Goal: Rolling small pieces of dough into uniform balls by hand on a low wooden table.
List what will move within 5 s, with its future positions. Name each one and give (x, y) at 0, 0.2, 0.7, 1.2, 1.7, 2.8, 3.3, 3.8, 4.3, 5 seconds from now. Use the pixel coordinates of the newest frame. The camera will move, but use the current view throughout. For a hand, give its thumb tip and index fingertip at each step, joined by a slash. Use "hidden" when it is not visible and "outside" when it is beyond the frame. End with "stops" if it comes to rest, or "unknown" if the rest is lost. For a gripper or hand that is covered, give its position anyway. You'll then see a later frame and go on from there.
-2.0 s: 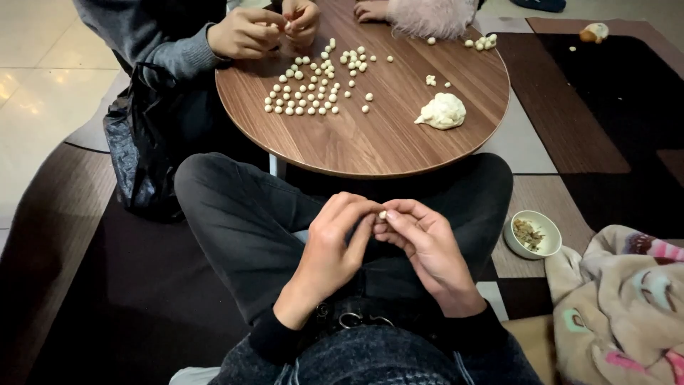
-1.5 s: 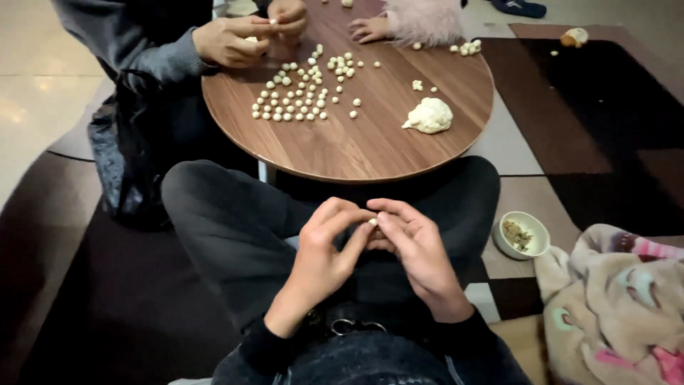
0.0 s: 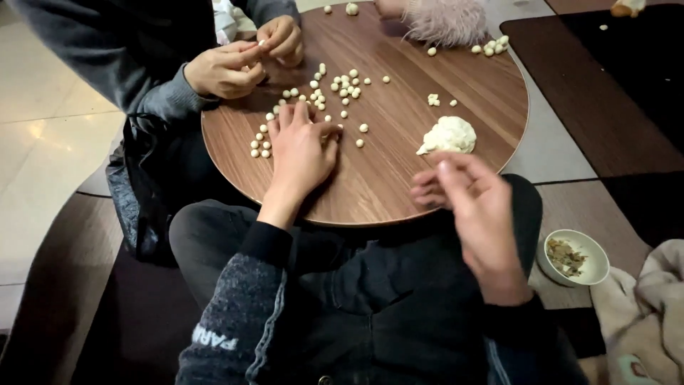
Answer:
small white dough ball: hidden hidden hidden hidden hidden (372, 271) (383, 280) stops
left hand: (337, 139)/(337, 135) (336, 139)/(339, 136) (337, 127)/(339, 121) (384, 147)/(387, 140) (433, 157)/(437, 145) (364, 282)/(370, 256) (373, 289)/(378, 279) (370, 289)/(382, 281) (365, 290)/(374, 282) (368, 292)/(376, 286)
right hand: (444, 164)/(432, 155) (465, 153)/(453, 147) (498, 138)/(486, 134) (446, 163)/(445, 126) (442, 157)/(436, 133) (394, 266)/(381, 247) (390, 276)/(385, 265) stops

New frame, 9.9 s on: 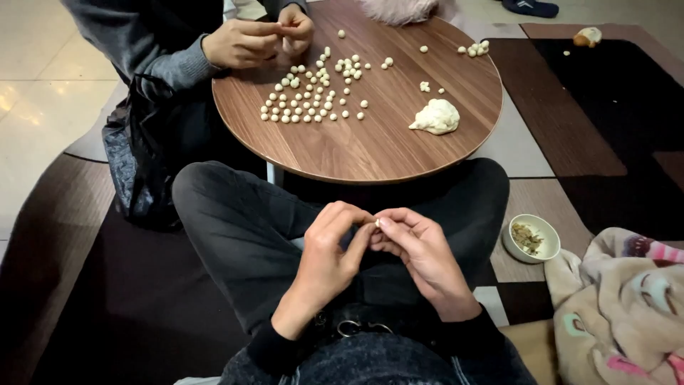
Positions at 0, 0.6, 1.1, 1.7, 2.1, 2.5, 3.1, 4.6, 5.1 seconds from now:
left hand: (372, 226)/(376, 223) (372, 225)/(375, 219) (371, 224)/(374, 220) (374, 226)/(378, 223) (372, 225)/(376, 224) (372, 224)/(376, 223) (372, 223)/(378, 220) (290, 167)/(282, 173) (258, 123)/(251, 120)
right hand: (382, 222)/(375, 218) (384, 222)/(378, 214) (385, 223)/(377, 215) (384, 223)/(377, 216) (385, 222)/(375, 217) (386, 222)/(376, 217) (385, 222)/(378, 213) (363, 196)/(354, 190) (352, 199)/(343, 197)

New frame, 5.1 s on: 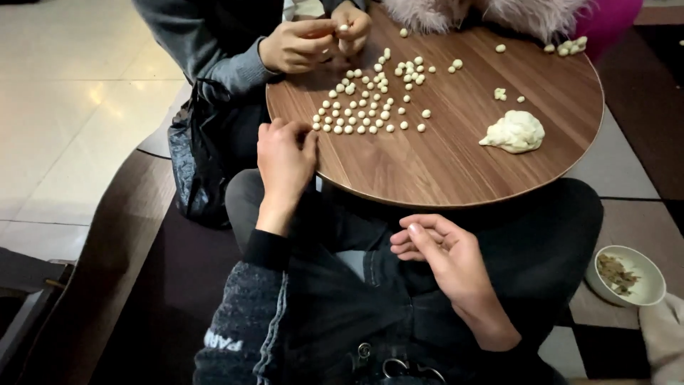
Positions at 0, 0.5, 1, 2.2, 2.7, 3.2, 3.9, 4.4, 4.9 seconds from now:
small white dough ball: hidden hidden hidden hidden hidden hidden (437, 238) (440, 252) (437, 256)
left hand: (316, 138)/(309, 134) (313, 138)/(310, 138) (312, 135)/(309, 132) (488, 147)/(484, 142) (458, 133)/(453, 126) (482, 145)/(480, 141) (433, 243)/(438, 235) (437, 264)/(444, 251) (430, 262)/(443, 255)
right hand: (412, 227)/(401, 222) (439, 208)/(427, 203) (456, 200)/(443, 196) (498, 155)/(500, 139) (496, 153)/(502, 145) (495, 153)/(497, 139) (453, 243)/(456, 207) (442, 255)/(441, 242) (441, 257)/(438, 241)

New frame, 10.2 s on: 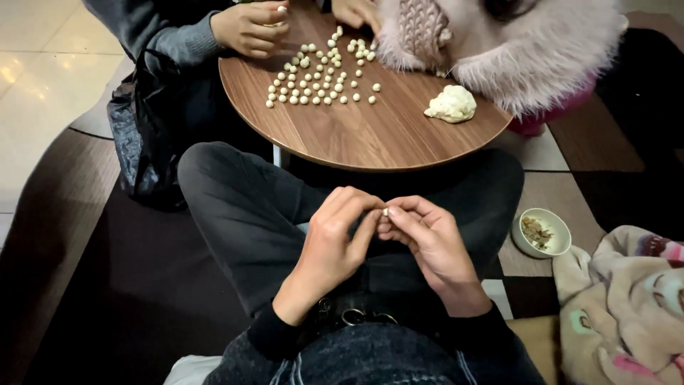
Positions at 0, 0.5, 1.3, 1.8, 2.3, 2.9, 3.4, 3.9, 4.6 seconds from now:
left hand: (378, 209)/(385, 207) (380, 213)/(385, 206) (382, 215)/(383, 211) (382, 210)/(382, 210) (380, 210)/(383, 211) (381, 213)/(382, 209) (378, 212)/(380, 209) (382, 219)/(383, 210) (275, 126)/(267, 131)

